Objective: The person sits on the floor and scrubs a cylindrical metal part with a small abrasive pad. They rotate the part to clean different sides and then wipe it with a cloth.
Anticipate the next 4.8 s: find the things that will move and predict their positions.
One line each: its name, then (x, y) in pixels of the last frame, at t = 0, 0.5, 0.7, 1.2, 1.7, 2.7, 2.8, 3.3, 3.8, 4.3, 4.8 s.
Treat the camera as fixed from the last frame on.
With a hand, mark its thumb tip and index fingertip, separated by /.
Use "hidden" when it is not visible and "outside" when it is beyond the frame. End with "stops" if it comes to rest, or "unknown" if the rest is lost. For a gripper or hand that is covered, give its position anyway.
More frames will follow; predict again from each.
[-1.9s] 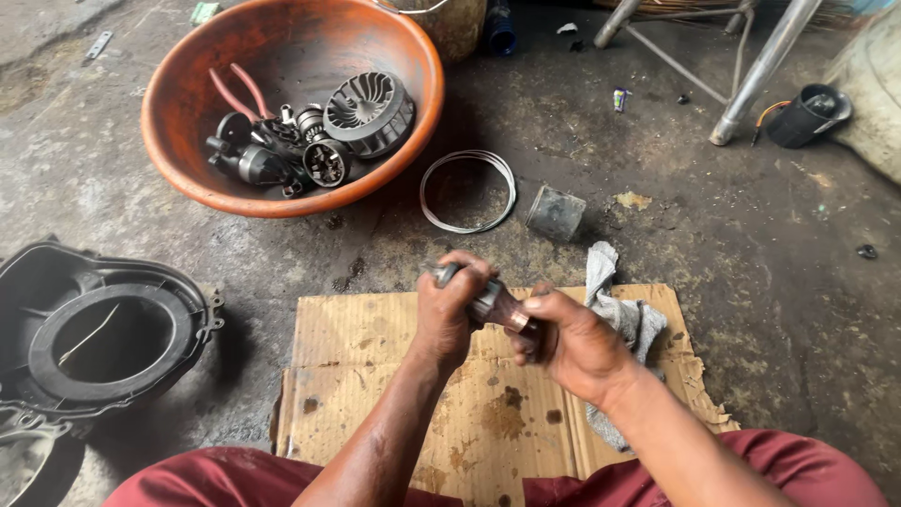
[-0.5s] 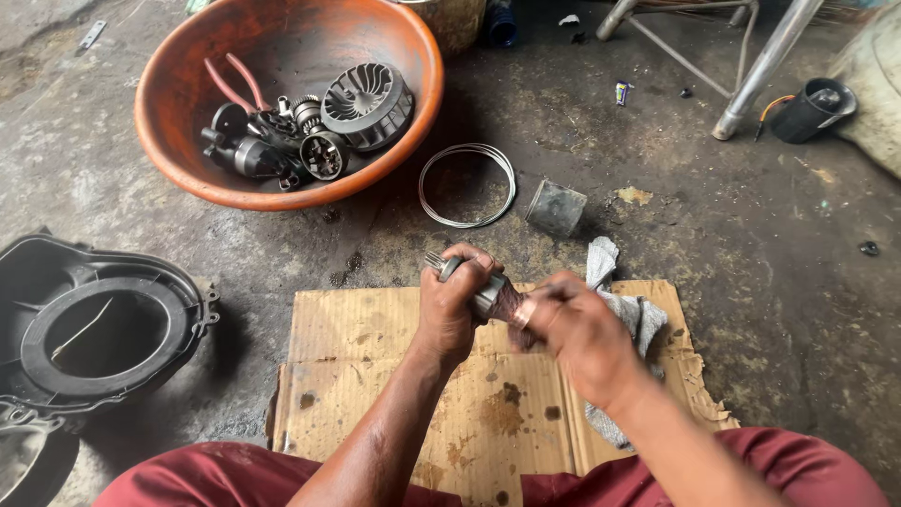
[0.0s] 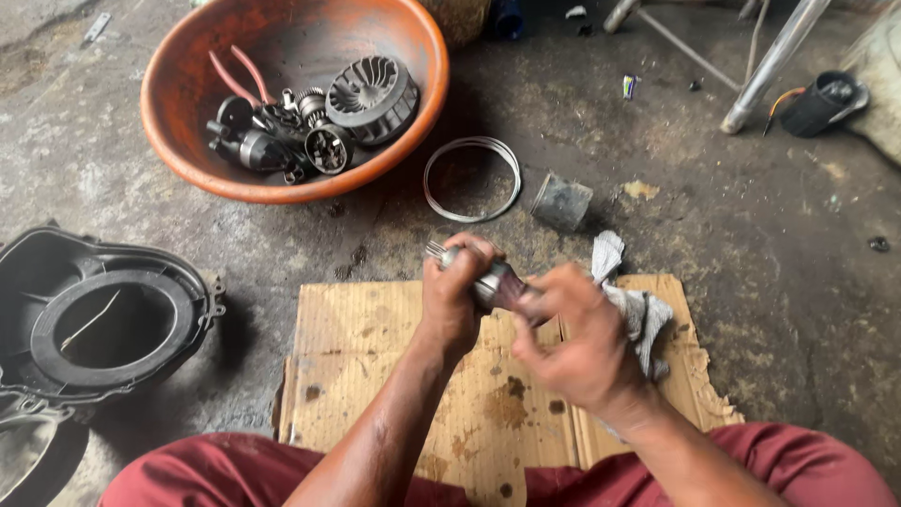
small maroon abrasive pad: (534, 308) (524, 307) (534, 318) (525, 322) (536, 305) (523, 320) (533, 329) (524, 333) (533, 308) (527, 303) (518, 335)
right hand: (517, 326)/(533, 317) (513, 316)/(529, 316) (535, 288)/(534, 296) (530, 307)/(544, 305) (523, 318)/(539, 310) (522, 305)/(538, 309) (533, 306)/(541, 310) (540, 305)/(548, 309) (518, 314)/(537, 322) (511, 309)/(529, 311) (520, 292)/(531, 301)

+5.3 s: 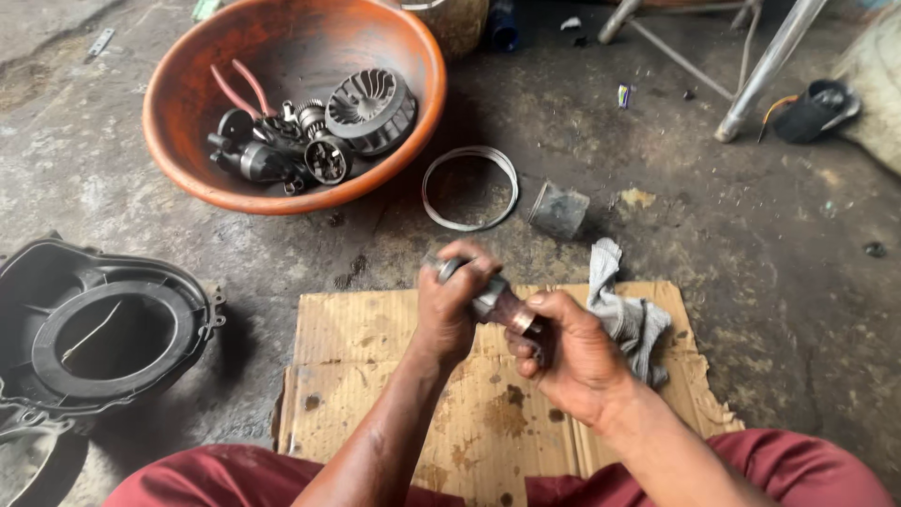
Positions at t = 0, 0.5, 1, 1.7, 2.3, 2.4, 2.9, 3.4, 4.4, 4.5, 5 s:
cylindrical metal motor armature: (490, 296) (486, 289) (481, 301) (482, 293) (485, 297) (482, 298) (481, 294) (477, 302) (472, 293) (470, 285) (466, 293)
small maroon abrasive pad: (528, 341) (526, 318) (516, 344) (519, 318) (518, 340) (518, 321) (516, 320) (507, 345) (508, 343) (507, 312) (503, 320)
left hand: (478, 266)/(485, 264) (479, 245)/(477, 267) (478, 255)/(472, 265) (472, 249)/(472, 265) (476, 255)/(474, 267) (476, 254)/(473, 266) (473, 254)/(473, 267) (474, 258)/(473, 269) (470, 256)/(468, 261) stops
right hand: (527, 301)/(531, 309) (511, 326)/(522, 314) (513, 307)/(518, 315) (508, 327)/(523, 326) (514, 309)/(525, 319) (504, 330)/(518, 331) (500, 329)/(516, 327) (505, 311)/(518, 318) (510, 317)/(521, 320) (497, 330)/(511, 333) (493, 325)/(505, 320)

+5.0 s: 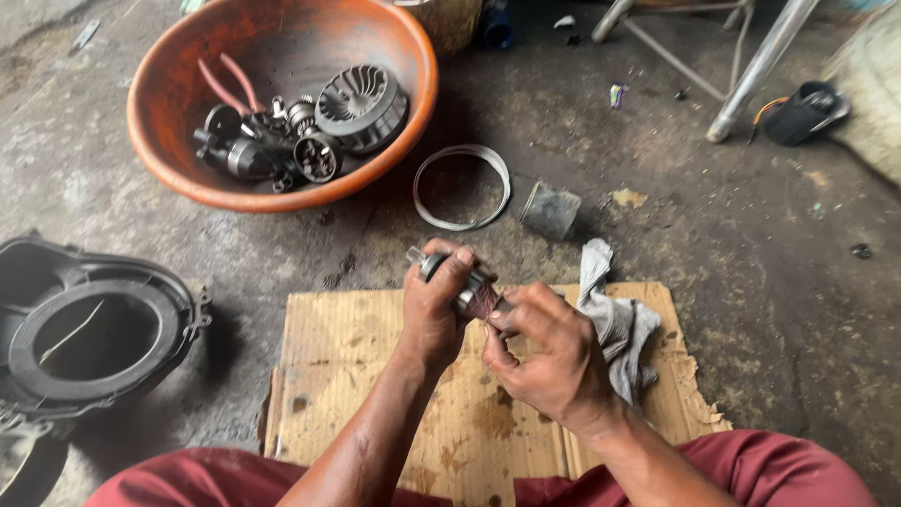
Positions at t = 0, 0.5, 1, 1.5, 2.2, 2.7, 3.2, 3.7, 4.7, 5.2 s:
cylindrical metal motor armature: (467, 290) (477, 294) (485, 284) (486, 288) (481, 288) (480, 285) (479, 289) (490, 287) (482, 285) (498, 276)
small maroon abrasive pad: (504, 318) (509, 344) (527, 302) (522, 331) (523, 310) (523, 309) (514, 329) (526, 329) (517, 324) (537, 319)
left hand: (467, 254)/(465, 258) (477, 260)/(475, 259) (486, 244)/(486, 261) (498, 254)/(485, 268) (488, 253)/(479, 267) (486, 251)/(476, 267) (484, 256)/(472, 271) (494, 256)/(482, 263) (490, 253)/(478, 263) (512, 267)/(500, 259)
right hand: (495, 323)/(506, 318) (508, 307)/(509, 314) (510, 325)/(522, 306) (525, 296)/(525, 297) (520, 300)/(533, 300) (512, 305)/(527, 306) (515, 297)/(525, 307) (518, 285)/(522, 299) (529, 295)/(532, 303) (548, 283)/(547, 290)

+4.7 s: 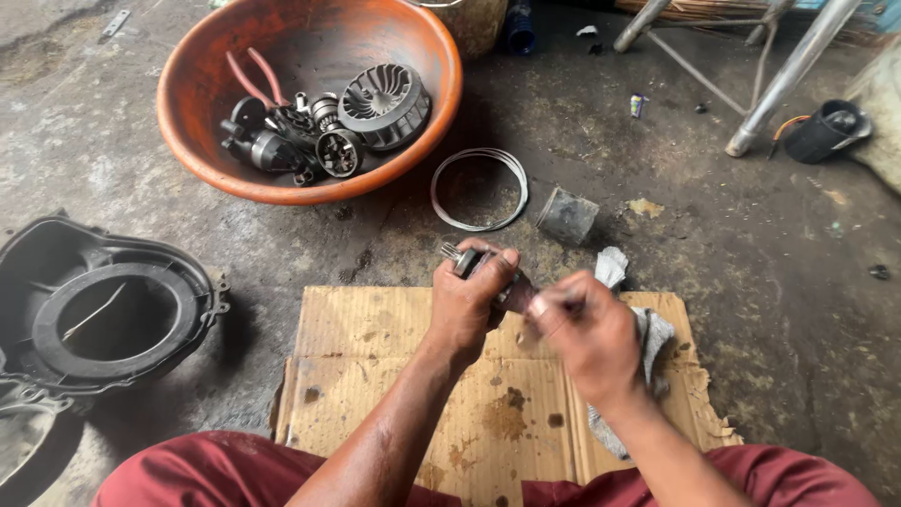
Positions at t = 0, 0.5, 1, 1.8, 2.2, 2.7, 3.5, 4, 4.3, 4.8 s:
cylindrical metal motor armature: (501, 283) (519, 275) (505, 275) (513, 283) (502, 281) (511, 284) (513, 288) (504, 290) (496, 288) (496, 290)
small maroon abrasive pad: (535, 324) (555, 320) (555, 304) (545, 331) (539, 327) (545, 329) (553, 329) (555, 328) (559, 309) (546, 329)
left hand: (511, 252)/(498, 262) (533, 267)/(520, 259) (516, 253)/(502, 259) (530, 266)/(518, 265) (520, 264)/(507, 263) (524, 266)/(511, 264) (517, 264)/(508, 261) (512, 263)/(503, 263) (504, 264)/(496, 263) (505, 267)/(500, 264)
right hand: (548, 295)/(551, 304) (568, 285)/(566, 292) (546, 311)/(556, 294) (557, 289)/(542, 293) (546, 295)/(547, 305) (548, 290)/(545, 298) (546, 288)/(545, 295) (545, 289)/(542, 296) (535, 321)/(550, 312) (532, 301)/(547, 311)

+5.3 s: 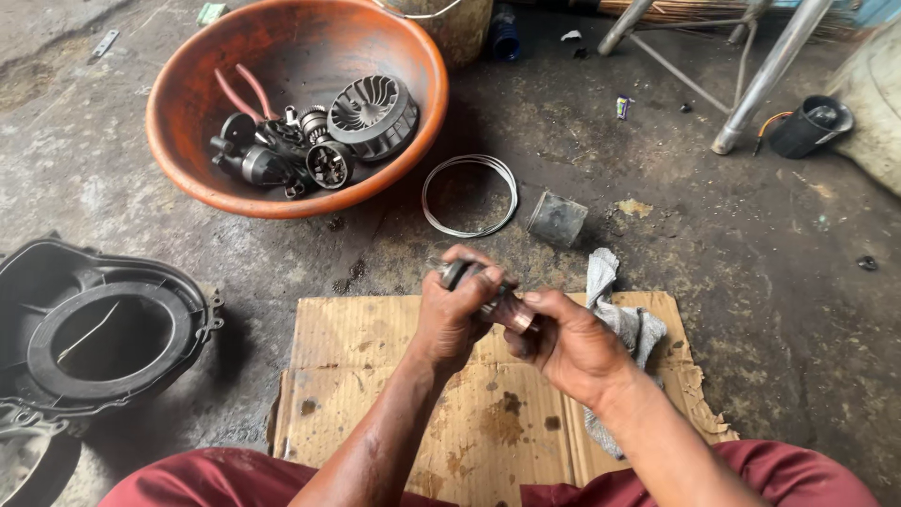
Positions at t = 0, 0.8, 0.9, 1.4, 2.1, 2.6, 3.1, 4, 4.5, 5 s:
cylindrical metal motor armature: (489, 294) (464, 287) (451, 277) (461, 279) (477, 281) (510, 295) (504, 292) (526, 302) stops
small maroon abrasive pad: (524, 337) (539, 312) (538, 339) (540, 404) stops
grey cloth rag: (631, 331) (631, 331) (631, 331) (614, 371) (565, 343) (564, 367) (581, 314) (569, 357) (577, 355) (571, 364)
left hand: (494, 269)/(486, 265) (473, 261)/(465, 263) (453, 251)/(447, 254) (466, 251)/(457, 253) (487, 257)/(476, 262) (532, 281)/(518, 285) (510, 275)/(498, 270) (561, 297)/(532, 276) (578, 301)/(541, 282) (529, 270)/(522, 278)
right hand: (527, 296)/(530, 308) (516, 327)/(521, 319) (517, 358)/(522, 335) (594, 282)/(614, 266) (568, 252)/(550, 267) (543, 339)/(551, 312) (622, 251)/(615, 294) (579, 263)/(553, 286) (589, 262)/(582, 289) (578, 261)/(580, 279)

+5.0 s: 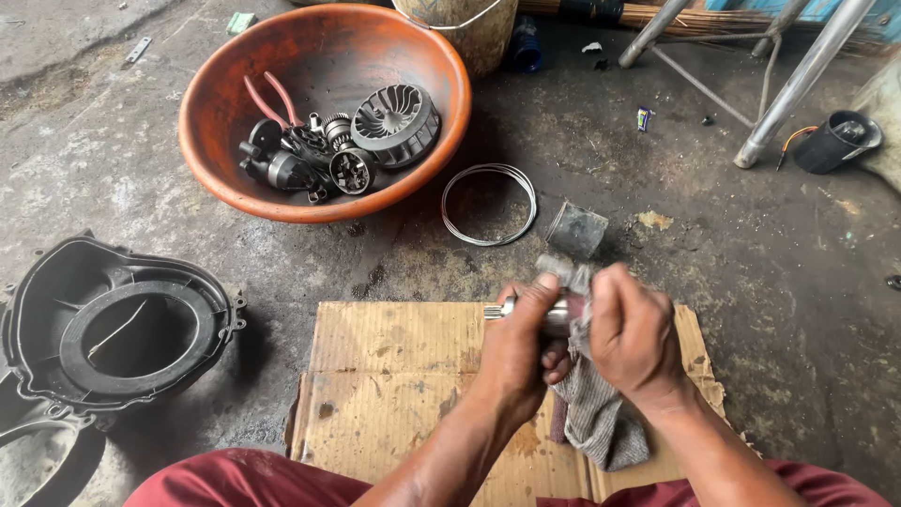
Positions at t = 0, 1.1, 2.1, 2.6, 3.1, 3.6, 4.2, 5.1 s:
cylindrical metal motor armature: (546, 313) (492, 291) (494, 304) (504, 312) (511, 317) (508, 308) (503, 294) (512, 303)
small maroon abrasive pad: (559, 418) (559, 418) (573, 331) (567, 321) (570, 300) (589, 296) (569, 308) (565, 301)
grey cloth rag: (594, 383) (609, 371) (638, 407) stops
left hand: (551, 288)/(544, 296) (486, 262)/(481, 278) (488, 268)/(481, 289) (500, 275)/(493, 293) (510, 280)/(497, 298) (506, 279)/(495, 293) (506, 282)/(496, 276) (533, 298)/(520, 287)
right hand: (599, 280)/(601, 298) (621, 343)/(613, 325) (572, 326)/(573, 304) (577, 301)/(568, 300) (585, 289)/(579, 284) (589, 289)/(596, 279) (573, 307)/(575, 284) (566, 298)/(575, 297)

